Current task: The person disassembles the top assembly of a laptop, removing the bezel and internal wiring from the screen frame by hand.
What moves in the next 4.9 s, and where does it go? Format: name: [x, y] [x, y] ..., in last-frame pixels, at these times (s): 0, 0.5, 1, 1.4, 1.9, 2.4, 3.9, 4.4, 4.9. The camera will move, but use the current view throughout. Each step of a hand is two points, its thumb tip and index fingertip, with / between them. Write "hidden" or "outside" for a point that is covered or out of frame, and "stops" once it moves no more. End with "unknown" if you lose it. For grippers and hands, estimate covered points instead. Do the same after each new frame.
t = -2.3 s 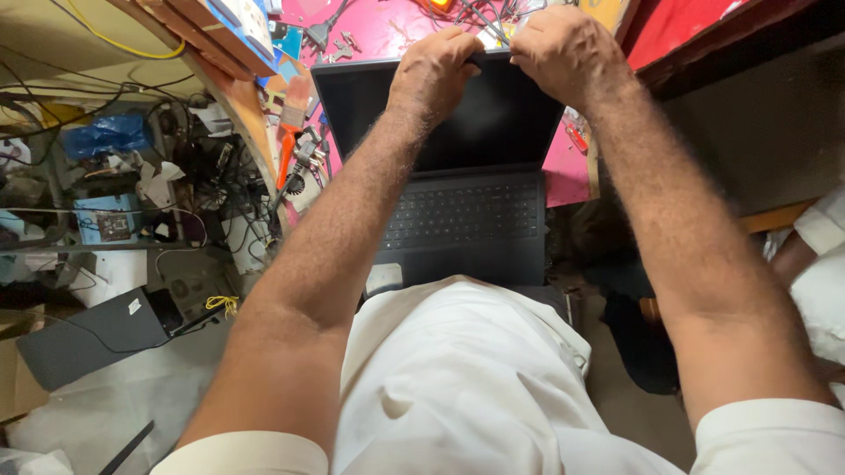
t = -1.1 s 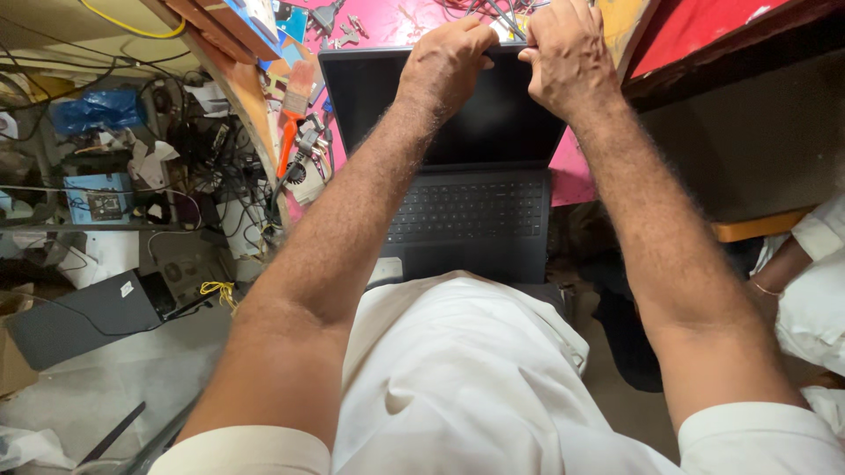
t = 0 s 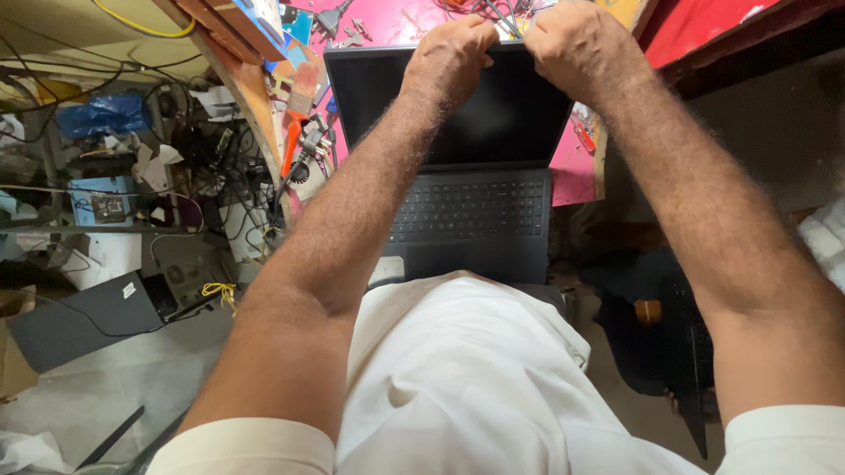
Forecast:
left hand: [489, 58]/[483, 50] [493, 58]/[485, 50] [513, 71]/[513, 53] [520, 61]/[515, 60] [528, 60]/[517, 57] [528, 59]/[517, 57] [531, 56]/[516, 54] [512, 69]/[509, 39] [514, 68]/[514, 49]
right hand: [538, 51]/[546, 49] [553, 63]/[559, 50] [547, 61]/[562, 49] [548, 58]/[557, 53] [538, 64]/[558, 53] [537, 64]/[559, 54] [543, 61]/[562, 56] [544, 62]/[563, 54] [544, 65]/[568, 61]

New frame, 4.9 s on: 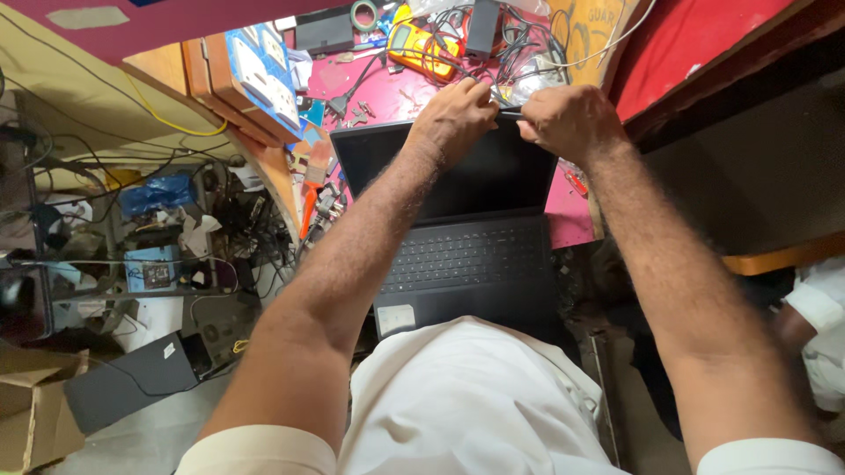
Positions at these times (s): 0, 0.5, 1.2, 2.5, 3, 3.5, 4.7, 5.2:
black laptop: [452, 222] [453, 220] [457, 219] [461, 242] [452, 262] [444, 262] [426, 252] [423, 252]
thin black screen bezel: [446, 123] [446, 122] [471, 134] [497, 192] [493, 195] [493, 193] [468, 192] [467, 189]
left hand: [494, 129]/[492, 113] [498, 117]/[496, 116] [486, 123]/[504, 121] [487, 188]/[501, 173] [487, 185]/[497, 177] [482, 183]/[493, 175] [468, 178]/[478, 144] [470, 174]/[476, 146]
right hand: [521, 125]/[541, 120] [518, 123]/[532, 109] [498, 154]/[498, 143] [514, 194]/[516, 200] [521, 189]/[524, 192] [528, 181]/[532, 184] [503, 190]/[514, 187] [501, 188]/[509, 188]

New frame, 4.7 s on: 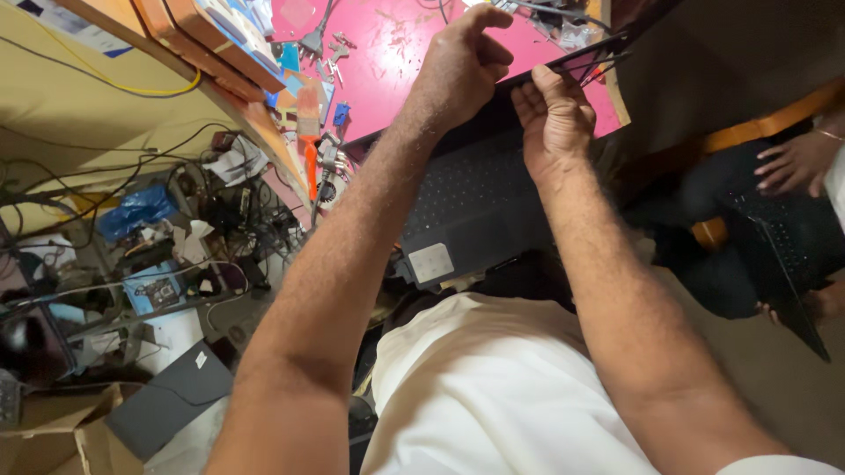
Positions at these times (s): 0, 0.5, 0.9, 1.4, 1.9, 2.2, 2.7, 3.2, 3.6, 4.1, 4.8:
left hand: [501, 68]/[506, 20] [500, 64]/[501, 27] [496, 57]/[499, 47] [499, 55]/[503, 51] [497, 50]/[502, 51] [493, 57]/[496, 58] [490, 48]/[494, 54] [448, 66]/[440, 60] [461, 84]/[453, 85] [467, 84]/[456, 83] [456, 90]/[436, 96]
right hand: [541, 73]/[550, 68] [540, 69]/[546, 71] [519, 68]/[532, 68] [529, 74]/[539, 73] [522, 74]/[532, 73] [519, 68]/[535, 64] [507, 71]/[523, 67] [508, 75]/[527, 66] [510, 71]/[529, 67] [507, 74]/[521, 73] [497, 84]/[506, 83]

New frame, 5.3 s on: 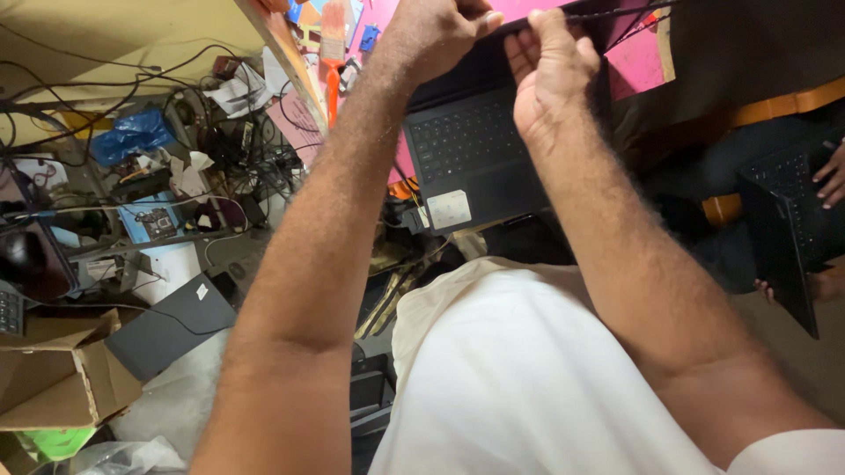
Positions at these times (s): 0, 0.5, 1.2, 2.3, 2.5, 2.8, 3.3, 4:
thin black screen bezel: [531, 21] [536, 19] [543, 22] [538, 24] [540, 23] [541, 25] [547, 22] [552, 21]
left hand: [499, 19]/[488, 14] [510, 9]/[491, 10] [499, 11]/[485, 16] [452, 12]/[446, 18] [451, 17]/[437, 21] [452, 18]/[433, 30] [450, 24]/[437, 29] [464, 8]/[451, 13]
right hand: [537, 12]/[552, 16] [534, 13]/[552, 15] [531, 15]/[541, 19] [500, 14]/[522, 18] [500, 14]/[525, 16] [500, 17]/[524, 19] [494, 15]/[509, 15] [487, 13]/[510, 20]

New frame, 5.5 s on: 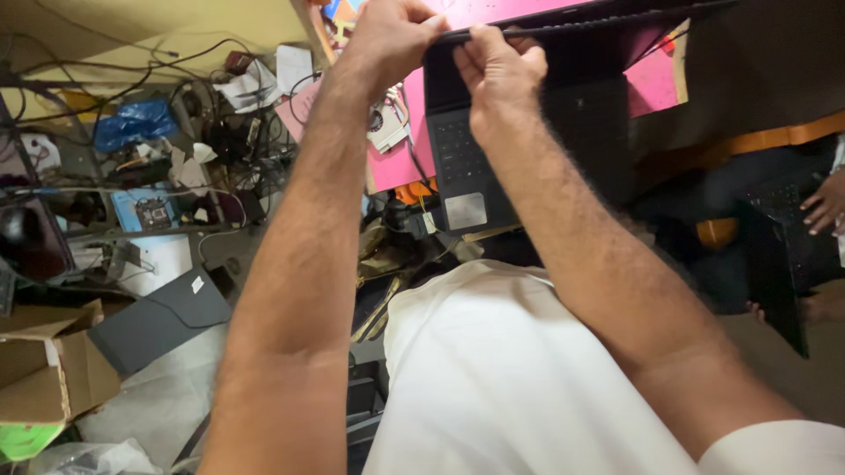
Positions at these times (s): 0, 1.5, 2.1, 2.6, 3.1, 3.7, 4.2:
black laptop: [541, 116] [519, 107] stops
thin black screen bezel: [574, 26] [564, 25] [552, 28] [555, 34] [543, 30] [545, 38] [534, 32]
left hand: [443, 26]/[439, 43] [423, 27]/[427, 33] [420, 25]/[424, 35] [417, 25]/[422, 41] [412, 77]/[394, 57] [402, 69]/[392, 55] [400, 83]/[394, 70]
right hand: [480, 24]/[504, 26] [433, 25]/[465, 30] [431, 35]/[458, 33] [433, 45]/[459, 40] [428, 41]/[435, 47] [426, 47]/[431, 53] [429, 89]/[435, 73]

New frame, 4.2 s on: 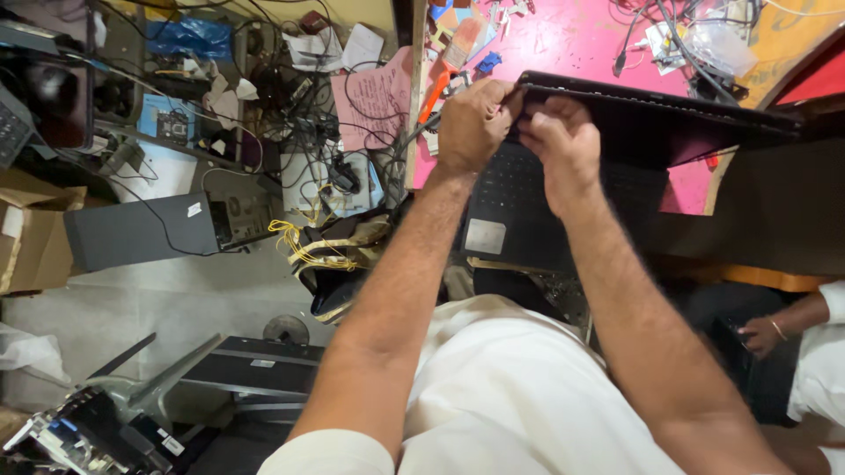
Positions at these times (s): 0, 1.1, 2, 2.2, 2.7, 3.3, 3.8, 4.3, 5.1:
black laptop: [605, 165] [637, 170] [630, 170] stops
thin black screen bezel: [654, 106] [691, 107] [683, 113] [685, 104] [701, 99] [691, 87] [688, 88] [710, 81] [648, 63]
left hand: [515, 100]/[516, 87] [546, 96]/[540, 83] [542, 104]/[542, 83] [541, 102]/[540, 87] [546, 108]/[544, 95] [545, 102]/[545, 94] [547, 108]/[545, 99] [553, 102]/[551, 94] [522, 113]/[518, 91]
right hand: [540, 116]/[549, 104] [547, 95]/[553, 93] [526, 97]/[538, 98] [521, 102]/[537, 98] [519, 105]/[530, 105] [515, 108]/[526, 110] [514, 124]/[523, 124] [551, 148]/[565, 137] [687, 180]/[698, 171]

